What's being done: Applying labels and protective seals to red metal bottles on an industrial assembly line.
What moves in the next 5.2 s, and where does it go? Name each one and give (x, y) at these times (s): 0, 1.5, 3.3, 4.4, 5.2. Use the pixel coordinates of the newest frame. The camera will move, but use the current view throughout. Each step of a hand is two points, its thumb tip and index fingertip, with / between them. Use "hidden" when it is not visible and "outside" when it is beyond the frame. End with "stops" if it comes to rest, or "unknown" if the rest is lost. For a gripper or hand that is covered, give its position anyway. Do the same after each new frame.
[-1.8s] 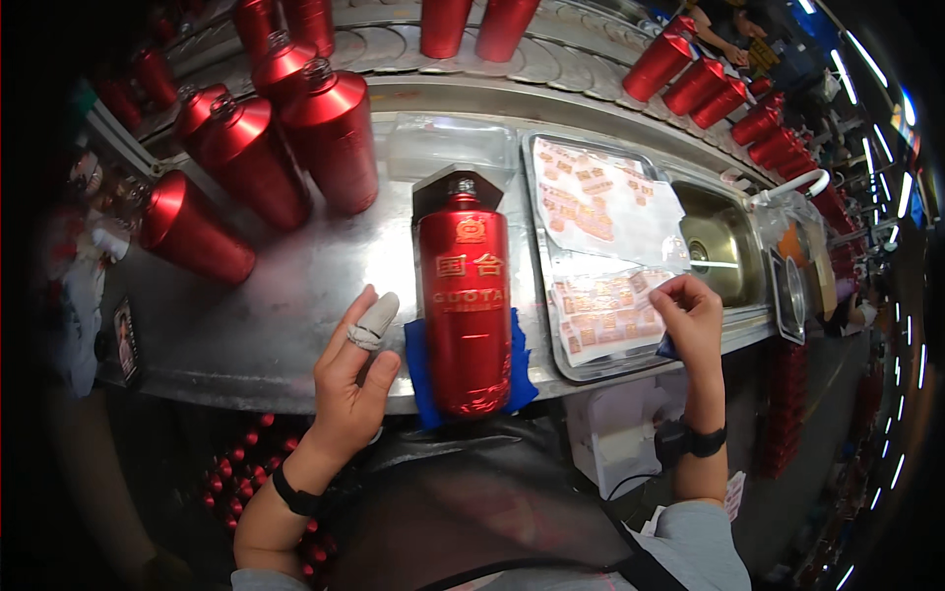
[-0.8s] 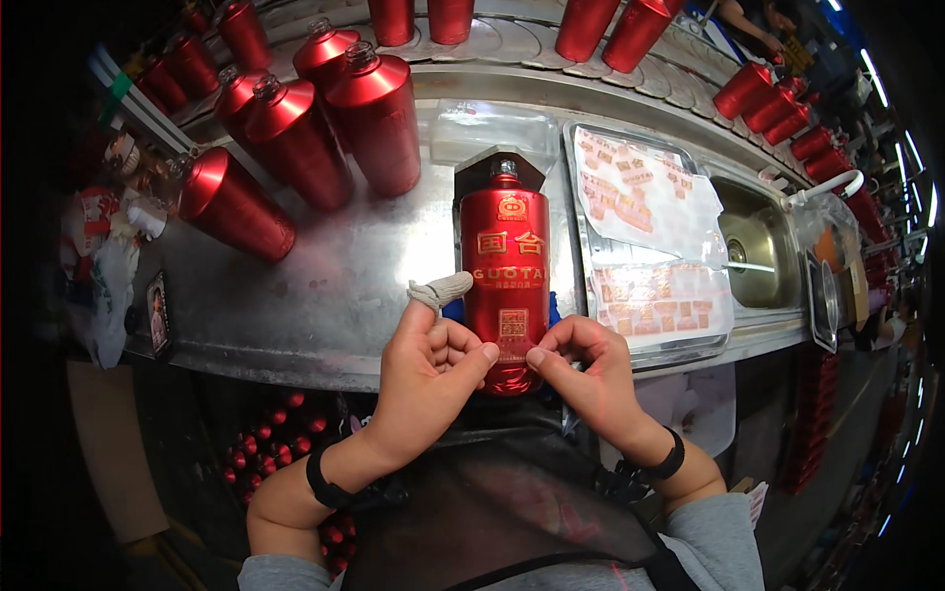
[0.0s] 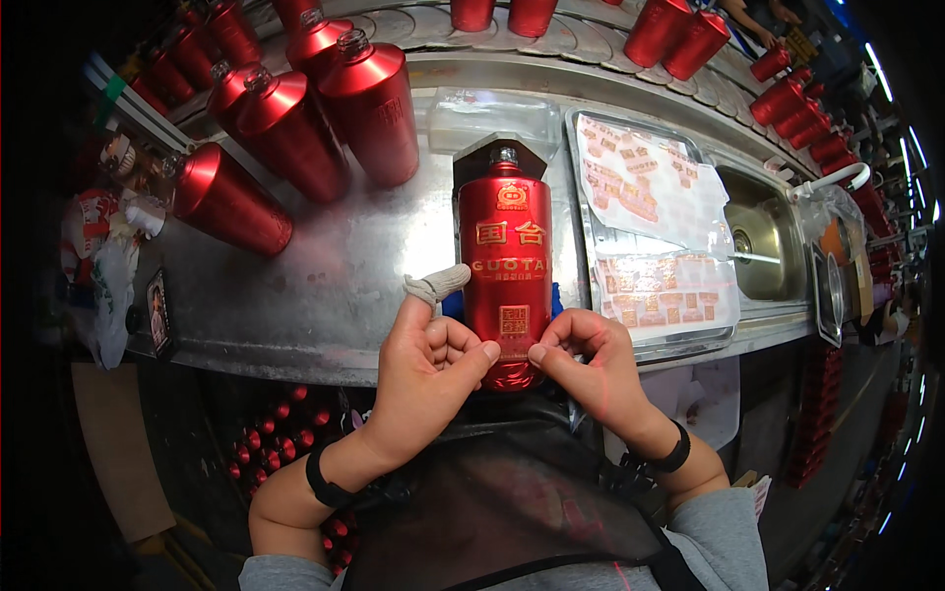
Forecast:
left hand: (493, 347)/(462, 279) (503, 338)/(464, 258) (509, 333)/(459, 243) (511, 314)/(470, 232) (490, 338)/(451, 249)
right hand: (532, 352)/(545, 356) (513, 313)/(559, 293) (509, 319)/(557, 297) (524, 317)/(556, 299) (540, 336)/(560, 308)

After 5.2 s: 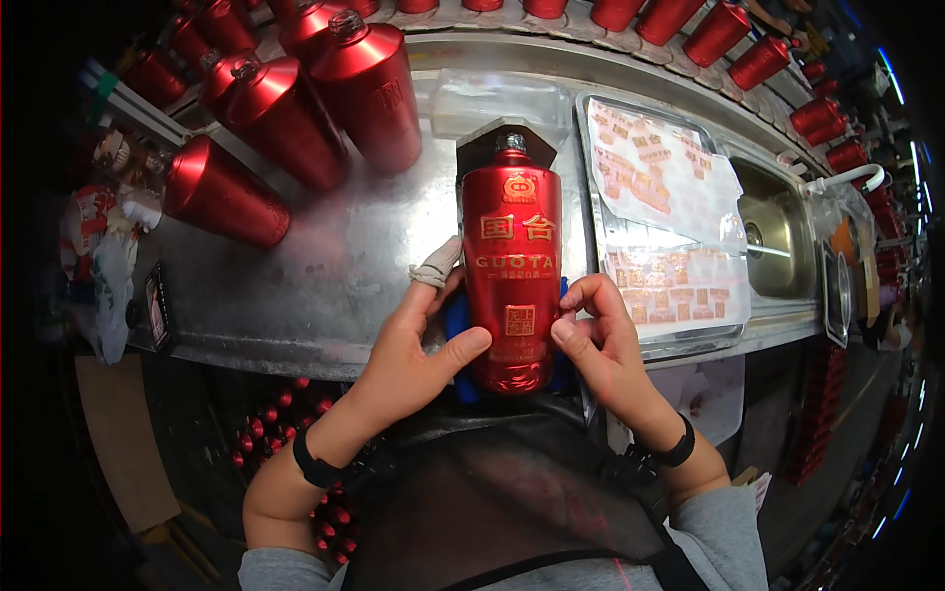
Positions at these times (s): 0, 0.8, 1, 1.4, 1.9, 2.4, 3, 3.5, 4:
red bottle with gold lettering: (512, 263) (508, 264) (512, 263) (518, 262) (541, 258) (528, 258) (516, 258) stops
small gold label decal: (518, 328) (517, 328) (519, 329) (521, 326) (540, 317) (525, 317) (516, 319) (517, 324) (520, 313)
small blue squeegee: hidden hidden hidden hidden (636, 316) (612, 315) (560, 282) (544, 363) (580, 373)
right hand: (547, 331)/(567, 302) (546, 338)/(563, 303) (538, 353)/(563, 306) (537, 354)/(568, 305) (651, 248)/(634, 263) (601, 311)/(626, 269) (552, 296)/(553, 267) (568, 388)/(552, 377) (563, 377)/(578, 362)

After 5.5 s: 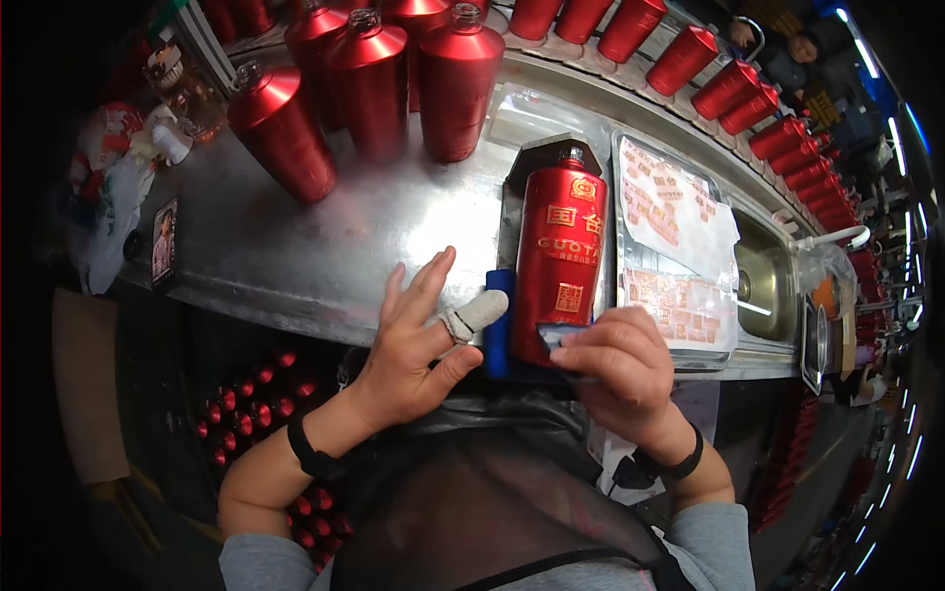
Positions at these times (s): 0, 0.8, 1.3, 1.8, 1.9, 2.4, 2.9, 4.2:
small blue squeegee: (564, 341) (617, 345) (626, 349) (583, 333) (596, 353) (625, 333) (594, 336) (600, 326)
left hand: (481, 356)/(485, 305) (542, 341)/(558, 303) (546, 337)/(558, 303) (500, 354)/(509, 314) (503, 348)/(514, 306) (551, 311)/(574, 275) (488, 300)/(493, 251) (562, 153)/(542, 160)
right hand: (583, 365)/(568, 348) (617, 332)/(634, 321) (619, 339)/(638, 321) (593, 359)/(592, 343) (590, 368)/(592, 352) (621, 319)/(638, 307) (582, 338)/(595, 325) (561, 353)/(602, 271)

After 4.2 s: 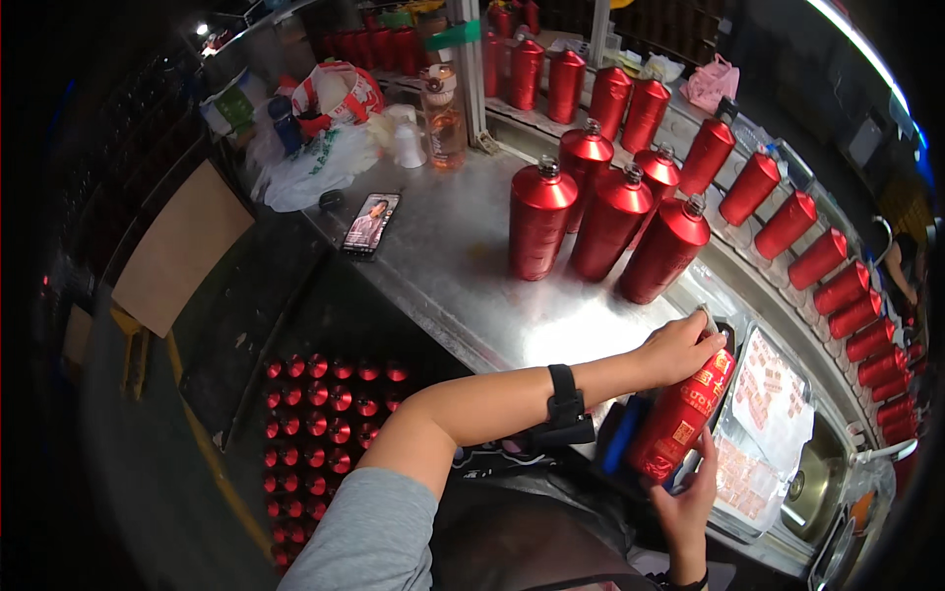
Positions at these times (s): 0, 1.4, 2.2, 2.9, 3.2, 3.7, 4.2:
red bottle with gold lettering: (684, 411) outside outside outside outside outside hidden
left hand: (720, 337)/(703, 334) outside outside outside outside outside outside
right hand: (648, 481)/(706, 433) (588, 463)/(578, 384) (603, 397)/(583, 346) (643, 405)/(632, 360) (671, 383)/(664, 340) (685, 374)/(682, 337) (676, 391)/(671, 355)

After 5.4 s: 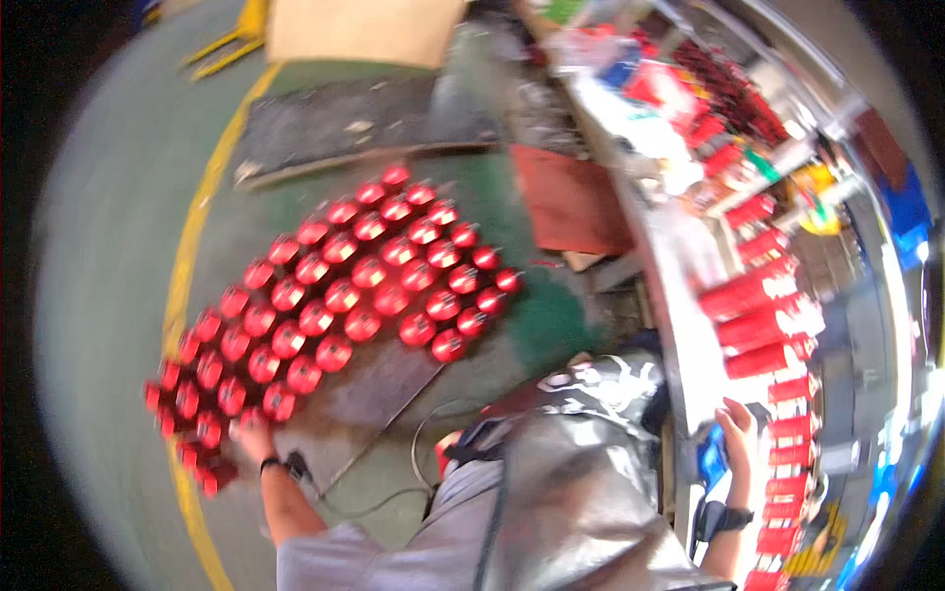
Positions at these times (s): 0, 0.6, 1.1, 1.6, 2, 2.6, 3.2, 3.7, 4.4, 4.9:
small blue squeegee: hidden hidden (729, 501) hidden hidden hidden hidden (783, 449) (803, 441) (810, 477)
plain red metal bottle: (743, 293) (743, 293) (743, 293) (748, 293) (750, 386) (724, 446) (728, 432) (721, 434) stops
plain red metal bottle: hidden hidden hidden hidden hidden hidden hidden (822, 517) (805, 431) (812, 459)
left hand: (252, 413)/(236, 408) (500, 239)/(486, 230) (736, 304)/(743, 271) (766, 283)/(766, 274) (794, 344)/(790, 348) (762, 441)/(750, 418) (747, 439)/(750, 404) (740, 440)/(739, 402) (740, 443)/(739, 404) (777, 392)/(790, 362)
right hand: (722, 414)/(728, 402) (739, 446)/(746, 433) (737, 479)/(745, 468) (735, 470)/(740, 461) (715, 445)/(758, 416) (691, 483)/(737, 466) (741, 471)/(752, 460) (800, 425)/(814, 434) (818, 421)/(822, 440) (824, 448)/(832, 462)

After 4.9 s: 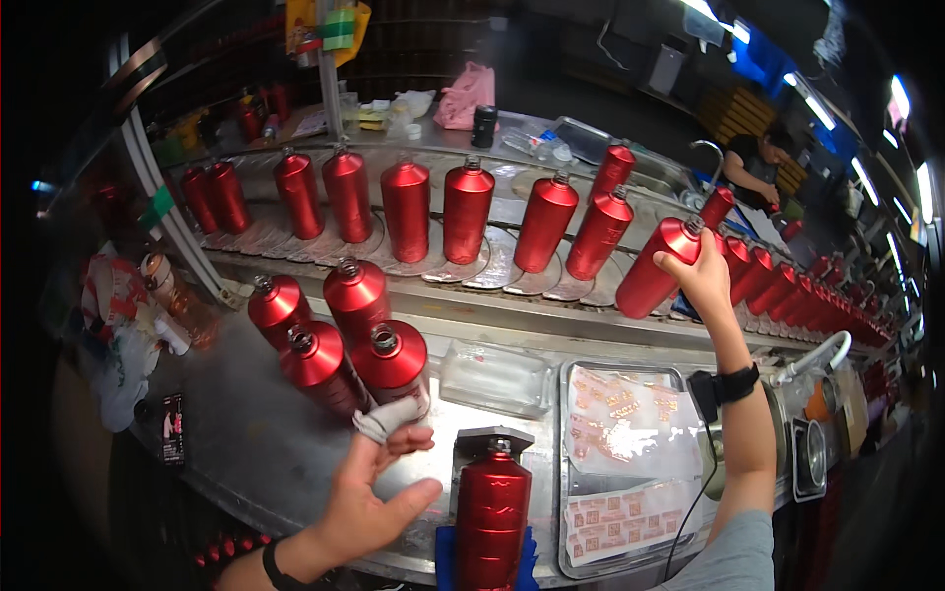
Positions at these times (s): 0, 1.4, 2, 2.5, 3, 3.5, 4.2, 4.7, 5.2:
small blue squeegee: (687, 303) (706, 294) (728, 348) (623, 330) (518, 311) (500, 226) (560, 243) (565, 246) (570, 248)
plain red metal bottle: (657, 267) (202, 360) (205, 341) stops
plain red metal bottle: hidden (693, 280) (656, 295) (316, 466) (188, 430) (179, 390) (174, 383) stops
plain red metal bottle: hidden hidden hidden (588, 324) (588, 324) (449, 216) (358, 200) stops
plain red metal bottle: hidden hidden hidden hidden hidden (636, 244) (532, 228) (386, 200) (386, 200)
plain red metal bottle: hidden hidden hidden hidden hidden hidden hidden (652, 251) (543, 234)
left hand: (438, 497)/(406, 405) (224, 361)/(183, 340) (234, 336)/(190, 333) (238, 471)/(172, 359) (224, 437)/(163, 396) (198, 388)/(159, 384) (179, 417)/(137, 405) (196, 437)/(139, 408) (226, 433)/(176, 397)
right hand: (656, 257)/(690, 233) (699, 254)/(727, 259) (687, 293)/(701, 215) (333, 541)/(276, 380) (442, 280)/(469, 218) (463, 198)/(511, 167) (529, 207)/(571, 196) (519, 190)/(570, 160) (548, 207)/(591, 205)

